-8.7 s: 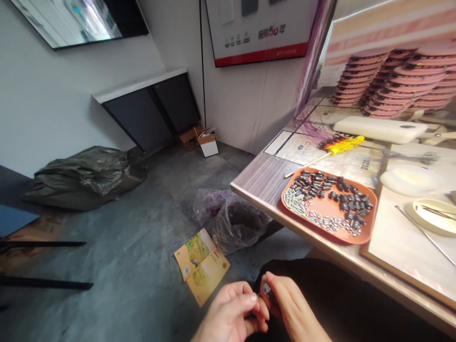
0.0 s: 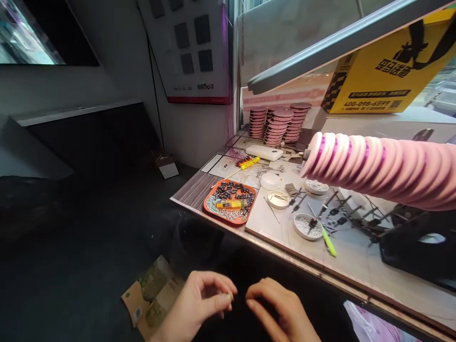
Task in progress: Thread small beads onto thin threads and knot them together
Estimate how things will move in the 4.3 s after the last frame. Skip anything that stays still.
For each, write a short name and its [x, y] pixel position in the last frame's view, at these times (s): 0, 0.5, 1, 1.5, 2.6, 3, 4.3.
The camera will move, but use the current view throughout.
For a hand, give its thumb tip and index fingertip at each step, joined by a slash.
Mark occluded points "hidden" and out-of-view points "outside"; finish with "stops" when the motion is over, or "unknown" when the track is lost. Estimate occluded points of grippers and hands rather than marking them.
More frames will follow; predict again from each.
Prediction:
thin thread with small beads: [240, 307] [247, 295] [247, 299] [246, 301] [241, 301] [243, 301] hidden
left hand: [236, 298]/[230, 301] [246, 298]/[247, 300] [246, 301]/[249, 306] [243, 302]/[248, 308] [234, 299]/[244, 312] [236, 299]/[242, 313] [239, 297]/[245, 308]
right hand: [250, 297]/[249, 308] [256, 297]/[251, 303] [257, 297]/[250, 303] [257, 297]/[250, 305] [250, 301]/[245, 310] [248, 304]/[245, 312] [258, 295]/[250, 294]

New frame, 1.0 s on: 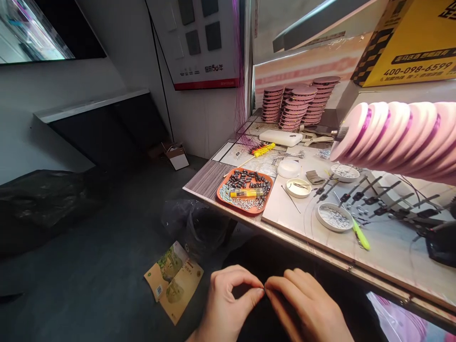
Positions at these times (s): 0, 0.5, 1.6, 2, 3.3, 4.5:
thin thread with small beads: [264, 288] [263, 289] [259, 289] [260, 289] hidden [278, 272]
left hand: [263, 289]/[266, 294] [260, 289]/[265, 296] [250, 287]/[261, 300] [252, 287]/[260, 300] [255, 285]/[263, 296] [271, 278]/[274, 258]
right hand: [276, 287]/[268, 292] [275, 287]/[267, 294] [269, 291]/[262, 298] [266, 293]/[263, 300] [277, 285]/[268, 283] [291, 273]/[293, 288]

